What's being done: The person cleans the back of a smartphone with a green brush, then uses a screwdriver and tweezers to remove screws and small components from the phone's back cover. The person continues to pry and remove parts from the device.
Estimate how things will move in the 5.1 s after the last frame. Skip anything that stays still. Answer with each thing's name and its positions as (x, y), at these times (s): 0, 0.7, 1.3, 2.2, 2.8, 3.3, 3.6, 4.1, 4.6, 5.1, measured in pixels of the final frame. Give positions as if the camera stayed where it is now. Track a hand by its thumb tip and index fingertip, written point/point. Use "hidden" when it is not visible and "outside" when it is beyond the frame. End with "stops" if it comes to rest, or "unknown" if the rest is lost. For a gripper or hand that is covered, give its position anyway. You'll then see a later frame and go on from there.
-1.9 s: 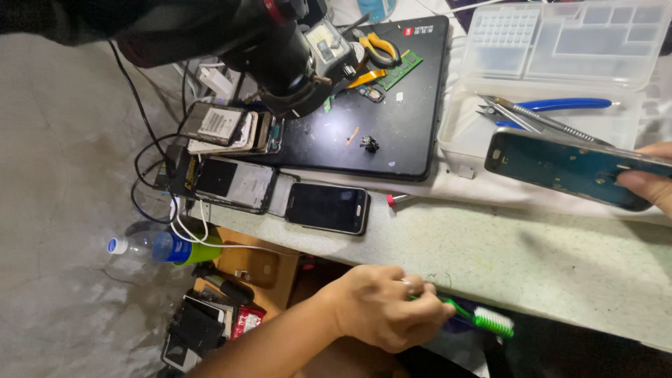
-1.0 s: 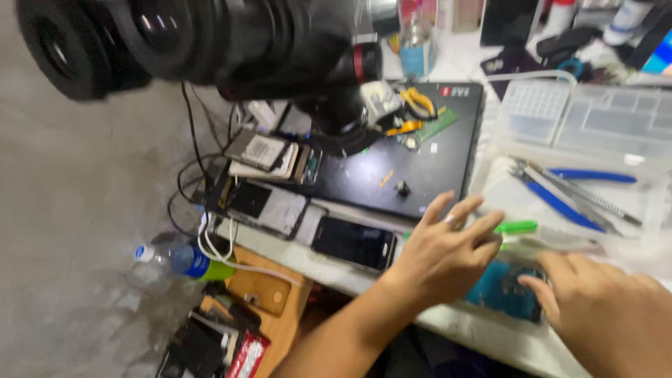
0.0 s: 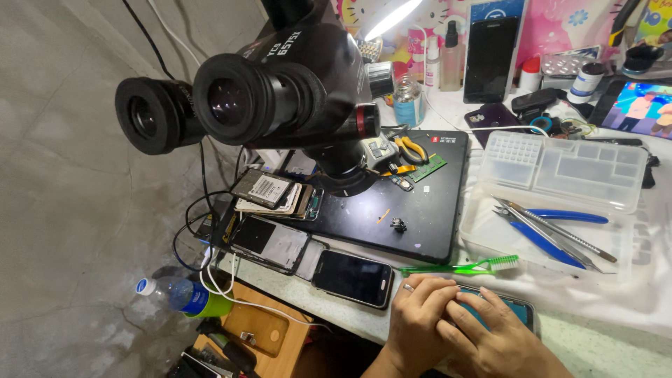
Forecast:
smartphone with teal inner panel: (487, 312) (487, 312) (487, 312) (487, 312) (458, 311) (461, 328) (461, 328) (460, 333) (468, 315) (468, 315)
left hand: (462, 312)/(454, 288) (461, 311)/(456, 288) (418, 281)/(423, 281) (411, 282)/(407, 285) (394, 270)/(394, 256) (444, 309)/(451, 302) (448, 304)/(448, 300) (446, 306)/(452, 297) (446, 297)/(434, 286) (465, 290)/(453, 278)
right hand: (451, 354)/(444, 322) (464, 359)/(447, 321) (511, 284)/(491, 273) (490, 278)/(496, 276) (462, 344)/(454, 283) (477, 317)/(486, 307) (463, 324)/(465, 300) (451, 349)/(444, 305) (469, 349)/(472, 287) (472, 344)/(472, 286)

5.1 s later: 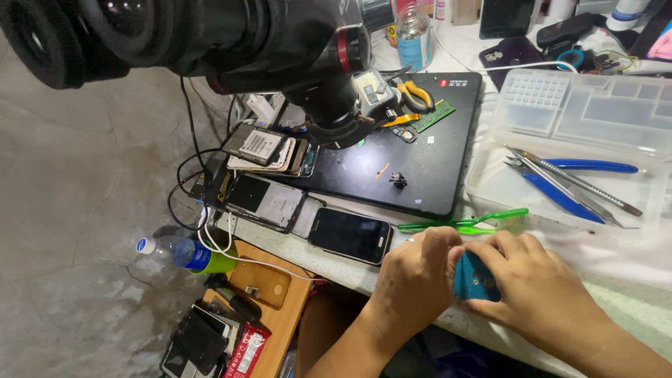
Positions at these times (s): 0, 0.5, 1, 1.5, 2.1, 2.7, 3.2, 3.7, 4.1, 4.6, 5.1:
left hand: (464, 250)/(450, 237) (453, 256)/(464, 245) (466, 249)/(476, 246) (475, 246)/(469, 242) (474, 241)/(474, 246) (477, 249)/(473, 246) (470, 237)/(463, 240) (463, 239)/(458, 240) (478, 239)/(477, 242) (490, 239)/(508, 220) (479, 238)/(483, 225)

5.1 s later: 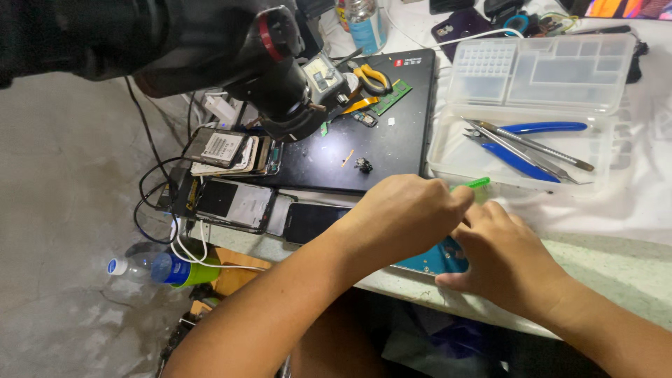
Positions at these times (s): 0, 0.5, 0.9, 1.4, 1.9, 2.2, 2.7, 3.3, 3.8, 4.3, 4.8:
smartphone with teal inner panel: (438, 255) (442, 253) (446, 252) (453, 256) (441, 267) (439, 261) (440, 262) (437, 260) (438, 260) (433, 255) (433, 255)
small metal screwdriver: hidden hidden hidden hidden hidden hidden hidden hidden (415, 275) (396, 271) (366, 270)
left hand: (445, 218)/(448, 205) (442, 213)/(458, 195) (440, 217)/(459, 200) (452, 242)/(460, 223) (440, 232)/(438, 222) (440, 227)/(437, 218) (440, 224)/(439, 216) (438, 222)/(433, 219) (420, 242)/(416, 246) (400, 248)/(396, 245) (363, 269)/(355, 267)
right hand: (443, 283)/(454, 231) (445, 282)/(447, 219) (452, 282)/(442, 218) (449, 283)/(452, 229) (446, 251)/(442, 233) (443, 243)/(443, 231) (442, 241)/(443, 227) (439, 239)/(442, 225) (438, 238)/(440, 223) (453, 213)/(457, 208) (373, 160)/(376, 160)

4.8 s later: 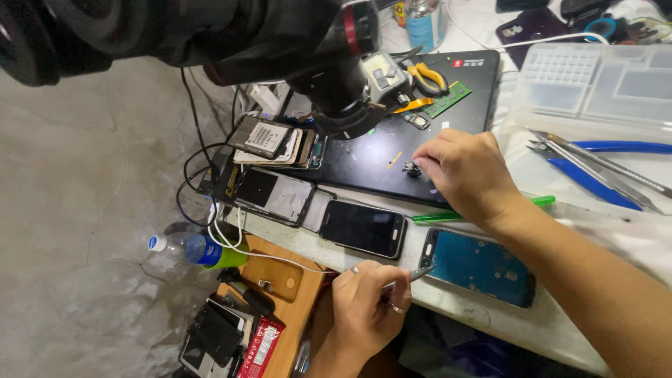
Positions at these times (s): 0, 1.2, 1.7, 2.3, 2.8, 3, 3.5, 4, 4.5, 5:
smartphone with teal inner panel: (478, 267) (476, 263) (476, 264) (472, 252) (470, 253) (468, 249) stops
small metal screwdriver: (410, 278) (439, 290) (439, 290) hidden hidden hidden hidden hidden hidden hidden
left hand: (405, 276)/(399, 274) (446, 288)/(441, 280) (443, 284)/(443, 280) (477, 314)/(471, 306) (467, 302)/(470, 286) (475, 302)/(469, 293) (463, 319)/(451, 313) (477, 312)/(463, 304) (458, 311)/(445, 299) (483, 328)/(468, 312)
right hand: (419, 162)/(421, 163) (508, 310)/(507, 257) (507, 311)/(502, 265) (478, 303)/(473, 279) (477, 294)/(478, 276) (483, 292)/(473, 272) (482, 288)/(475, 274) (479, 287)/(478, 271) (486, 289)/(480, 275) (481, 293)/(478, 273)

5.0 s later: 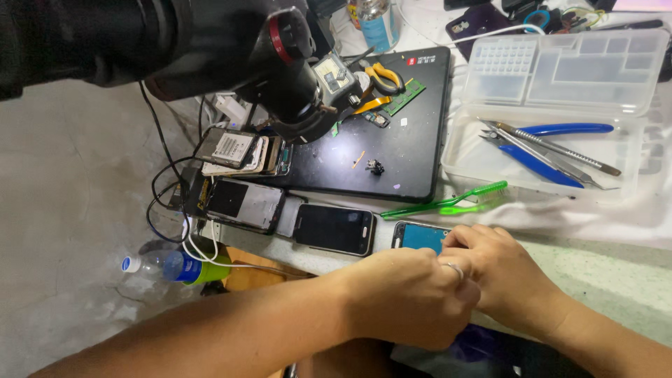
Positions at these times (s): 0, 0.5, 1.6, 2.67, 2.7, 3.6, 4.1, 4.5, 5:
smartphone with teal inner panel: (436, 240) (436, 238) (440, 231) (436, 233) (436, 232) (430, 227) (427, 234) (430, 232) (432, 238)
left hand: (447, 318)/(433, 303) (431, 300)/(418, 299) (448, 287)/(446, 270) (449, 286)/(457, 265) (450, 283)/(458, 262) (446, 280)/(454, 265) (443, 277)/(447, 268) (448, 283)/(459, 269) (440, 275)/(440, 271)

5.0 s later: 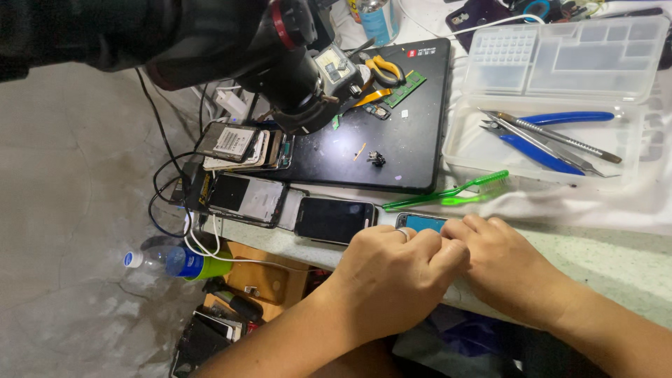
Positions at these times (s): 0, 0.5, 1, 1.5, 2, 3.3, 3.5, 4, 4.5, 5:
smartphone with teal inner panel: (435, 228) (463, 251) (463, 251) (463, 251) (466, 249) (420, 225) (432, 224) (398, 228) (415, 224) (400, 227)
left hand: (444, 262)/(443, 257) (453, 262)/(444, 255) (443, 266)/(445, 256) (444, 265)/(446, 254) (446, 265)/(442, 255) (480, 286)/(460, 283) (457, 297)/(451, 285) (474, 268)/(468, 270) (455, 288)/(449, 279) (474, 270)/(464, 272)
right hand: (457, 269)/(445, 249) (506, 219)/(502, 213) (473, 248)/(461, 229) (473, 247)/(462, 228) (473, 250)/(464, 240) (481, 263)/(473, 244) (476, 264)/(470, 246) (470, 258)/(469, 243) (473, 258)/(472, 241) (477, 253)/(466, 237)

